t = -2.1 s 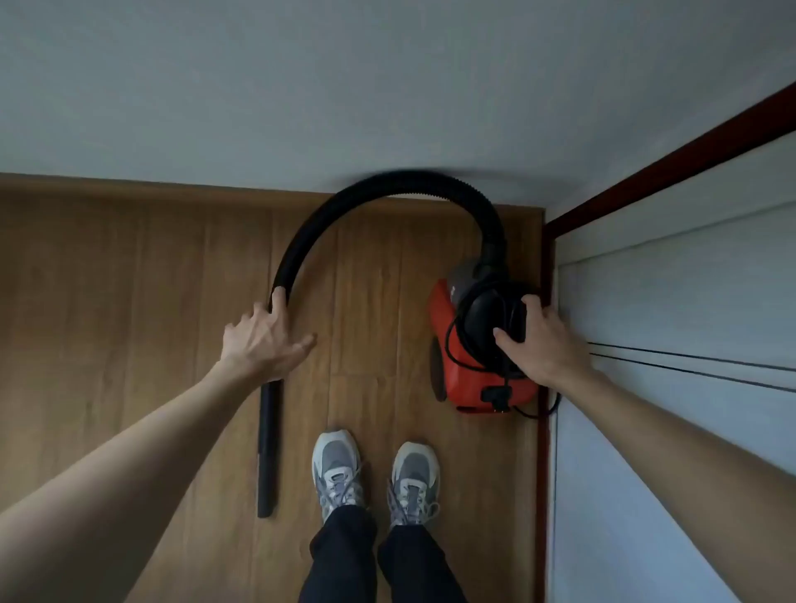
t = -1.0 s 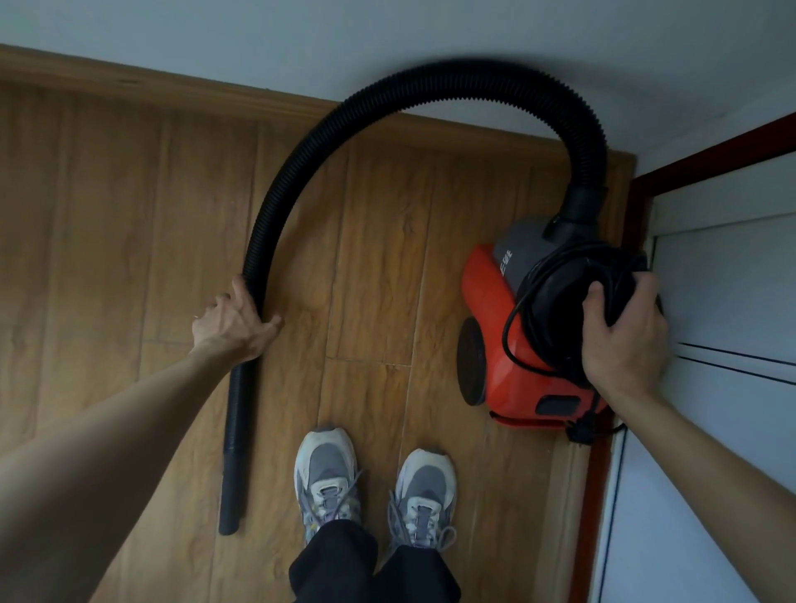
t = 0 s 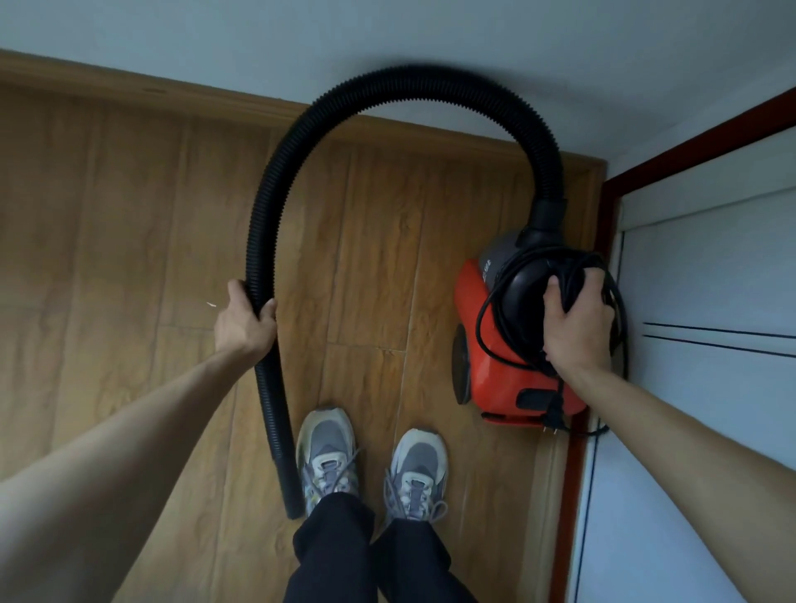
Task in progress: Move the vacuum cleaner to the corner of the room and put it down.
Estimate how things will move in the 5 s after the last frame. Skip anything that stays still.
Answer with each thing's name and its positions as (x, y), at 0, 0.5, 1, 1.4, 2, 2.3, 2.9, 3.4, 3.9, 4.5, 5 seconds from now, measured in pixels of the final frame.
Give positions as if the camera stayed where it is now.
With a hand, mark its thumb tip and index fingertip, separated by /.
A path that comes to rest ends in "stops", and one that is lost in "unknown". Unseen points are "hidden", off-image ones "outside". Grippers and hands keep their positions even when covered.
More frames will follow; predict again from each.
red and black vacuum cleaner: (525, 333) (545, 381) (490, 446) hidden hidden hidden hidden hidden hidden hidden hidden
black ribbed vacuum hose: (298, 139) (199, 102) outside hidden hidden hidden hidden hidden hidden hidden hidden
black power plug with cord: (553, 416) (606, 506) outside hidden hidden hidden hidden hidden hidden hidden hidden
left hand: (270, 302)/(251, 295) (200, 308)/(171, 281) outside unknown
right hand: (557, 276)/(569, 278) (586, 288)/(604, 284) (505, 251)/(552, 244) unknown

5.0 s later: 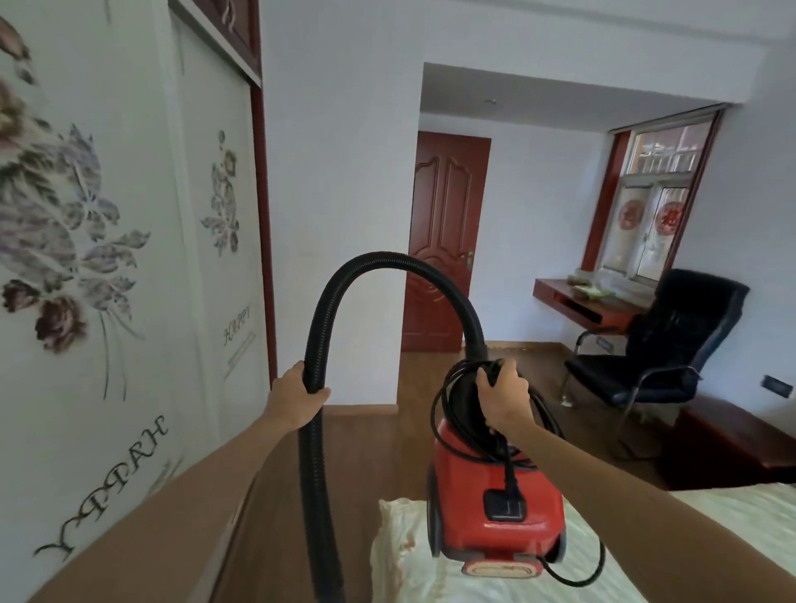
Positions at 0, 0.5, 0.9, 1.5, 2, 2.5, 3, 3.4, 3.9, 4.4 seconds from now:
red and black vacuum cleaner: (493, 477) (449, 415) (423, 366) (405, 329) (395, 302) (397, 292) (425, 292) (463, 291) (486, 291) (500, 283)
black ribbed vacuum hose: (325, 311) (326, 291) (325, 268) (327, 255) (331, 240) (350, 235) (391, 237) (432, 241) (456, 244) (473, 242)
black power plug with cord: (514, 500) (462, 430) (432, 377) (413, 338) (402, 309) (402, 299) (428, 298) (464, 297) (488, 296) (503, 287)
left hand: (329, 389)/(316, 372) (326, 351)/(317, 339) (324, 316)/(317, 306) (325, 294)/(319, 286) (331, 272)/(326, 267) (345, 262)/(344, 257) (385, 261)/(384, 256) (426, 264)/(426, 260) (450, 264)/(449, 260) (468, 260)/(467, 257)
right hand: (482, 368)/(495, 377) (446, 337)/(455, 344) (423, 305)/(431, 310) (406, 282)/(413, 286) (397, 263)/(402, 266) (405, 258)/(409, 261) (435, 261)/(442, 263) (472, 263)/(478, 265) (495, 265)/(502, 267) (509, 260)/(515, 262)

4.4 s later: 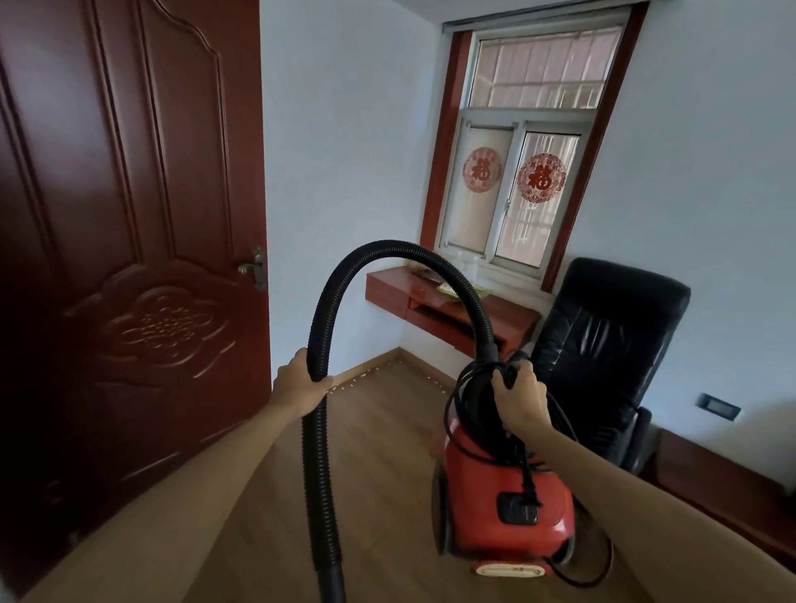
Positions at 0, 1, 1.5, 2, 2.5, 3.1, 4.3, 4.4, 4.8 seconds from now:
red and black vacuum cleaner: (502, 477) (476, 380) (438, 375) (417, 390) (430, 421) (436, 479) (430, 511) (431, 514) (433, 520)
black ribbed vacuum hose: (330, 298) (354, 281) (328, 293) (314, 320) (337, 368) (345, 439) (340, 477) (338, 483) (337, 491)
black power plug with cord: (529, 502) (493, 378) (454, 367) (434, 379) (450, 411) (458, 472) (450, 518) (452, 521) (455, 524)
left hand: (330, 378)/(319, 360) (365, 332)/(354, 325) (343, 335)/(330, 329) (331, 362)/(317, 357) (364, 410)/(359, 401) (379, 482)/(364, 478) (373, 526)/(357, 524) (370, 531)/(353, 529) (366, 530)/(342, 538)
right hand: (498, 372)/(511, 371) (460, 320)/(467, 320) (424, 324)/(430, 323) (403, 346)/(406, 347) (415, 384)/(415, 382) (423, 445)/(423, 441) (425, 486)/(424, 480) (427, 489)/(425, 482) (428, 495)/(426, 485)

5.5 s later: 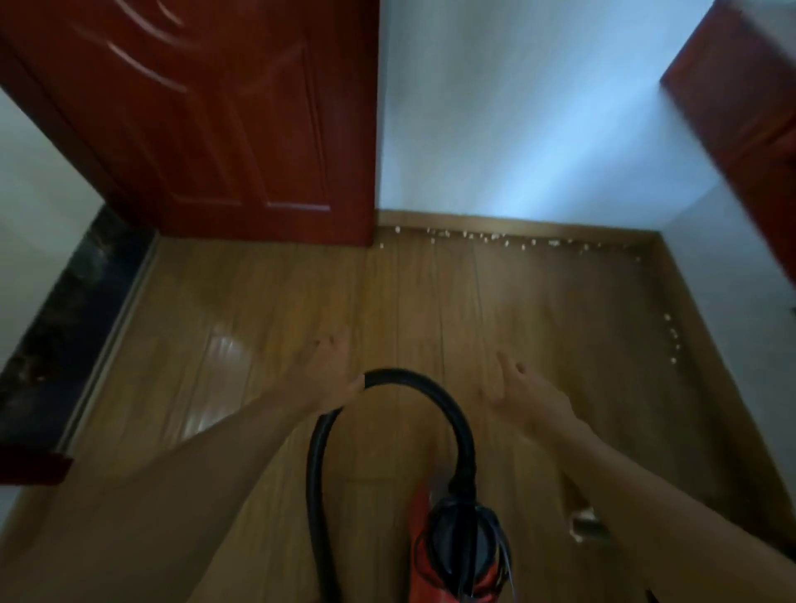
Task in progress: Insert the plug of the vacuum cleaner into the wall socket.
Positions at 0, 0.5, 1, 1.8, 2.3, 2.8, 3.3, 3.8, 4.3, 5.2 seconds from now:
left hand: (367, 369)/(348, 347) outside unknown
right hand: (474, 385)/(496, 349) outside unknown

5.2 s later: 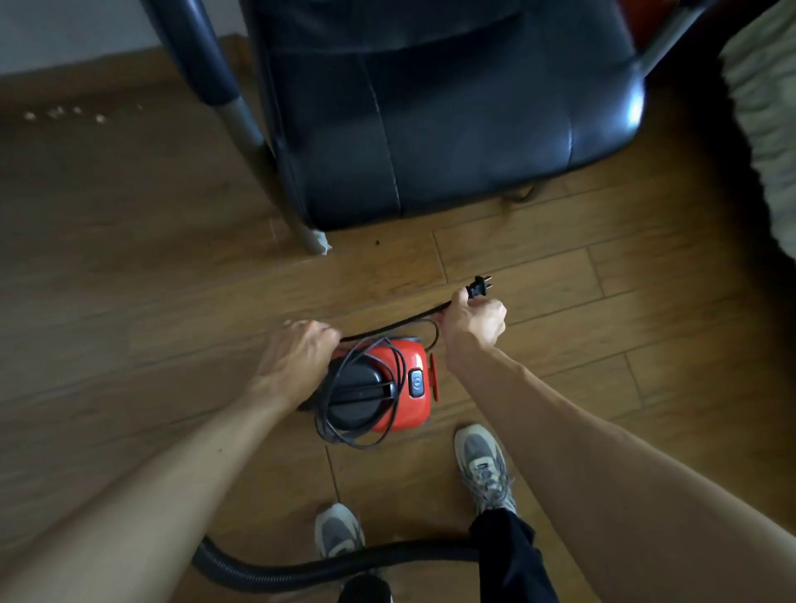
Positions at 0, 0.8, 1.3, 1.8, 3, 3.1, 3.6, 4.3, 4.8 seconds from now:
black power plug with cord: (478, 287) hidden hidden hidden hidden hidden hidden hidden outside
left hand: (323, 347)/(334, 348) outside unknown

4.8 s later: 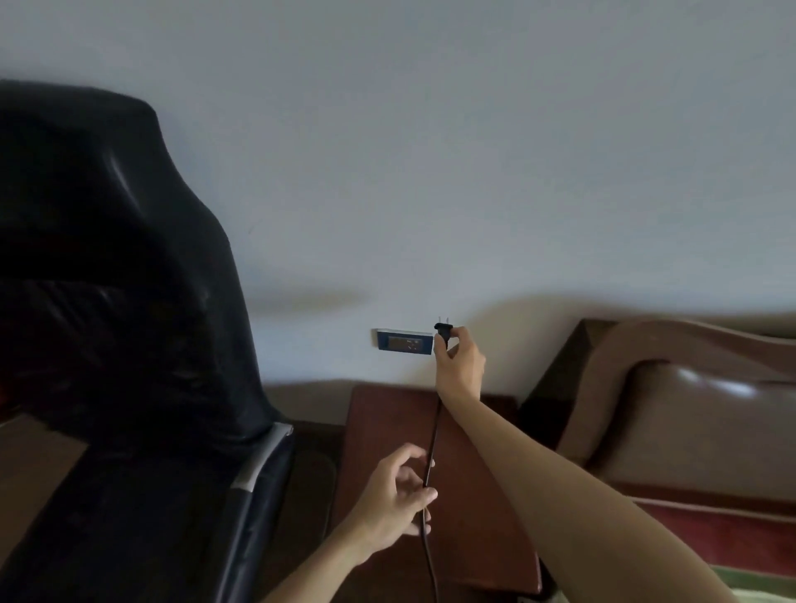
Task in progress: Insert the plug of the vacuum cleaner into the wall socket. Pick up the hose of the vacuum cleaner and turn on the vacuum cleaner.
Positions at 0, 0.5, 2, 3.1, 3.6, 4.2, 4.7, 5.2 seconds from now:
black power plug with cord: (444, 329) (426, 344) (413, 345) (404, 353) (404, 353) hidden hidden hidden
left hand: (435, 493)/(434, 470) (425, 476)/(423, 457) (401, 462)/(402, 445) (299, 367)/(276, 334) outside unknown
right hand: (440, 337)/(441, 339) (423, 351)/(427, 354) (412, 346)/(417, 354) (369, 336)/(390, 300) (129, 366)/(177, 255) unknown

